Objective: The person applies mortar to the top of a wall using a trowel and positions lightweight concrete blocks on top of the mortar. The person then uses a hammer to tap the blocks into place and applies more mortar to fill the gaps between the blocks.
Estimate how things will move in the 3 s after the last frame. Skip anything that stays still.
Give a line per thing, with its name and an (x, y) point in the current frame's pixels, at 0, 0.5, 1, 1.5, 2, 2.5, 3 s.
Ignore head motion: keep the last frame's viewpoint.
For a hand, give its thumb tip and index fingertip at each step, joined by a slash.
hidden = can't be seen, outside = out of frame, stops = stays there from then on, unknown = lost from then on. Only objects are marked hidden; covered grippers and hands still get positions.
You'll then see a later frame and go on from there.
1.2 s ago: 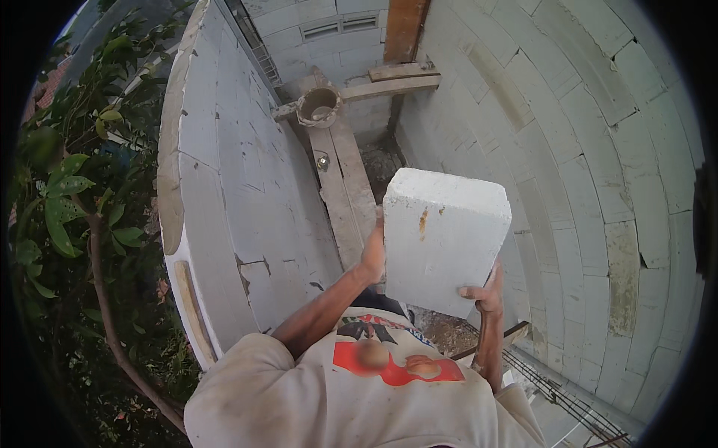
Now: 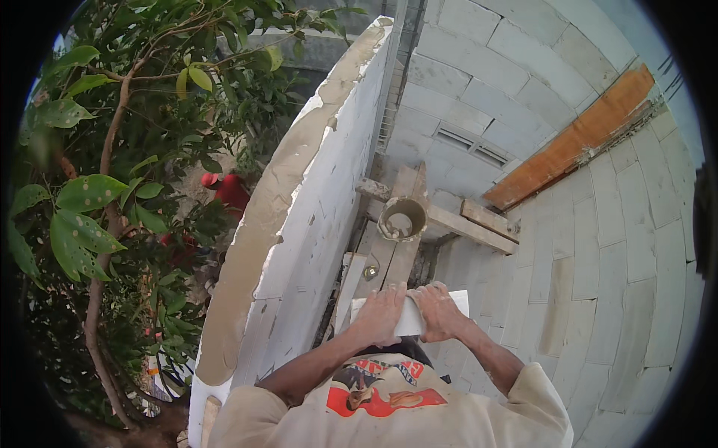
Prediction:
white lightweight concrete block: (409, 314) (395, 233) (383, 94) (367, 0) (379, 4) stops
left hand: (395, 337)/(399, 288) (392, 264)/(371, 237) (395, 95)/(354, 75) outside outside outside (383, 5)/outside
right hand: (421, 332)/(411, 294) (430, 246)/(447, 223) (404, 126)/(399, 124) (412, 176)/(413, 172) (435, 253)/(441, 252) (441, 258)/(445, 261) (438, 239)/(441, 238)

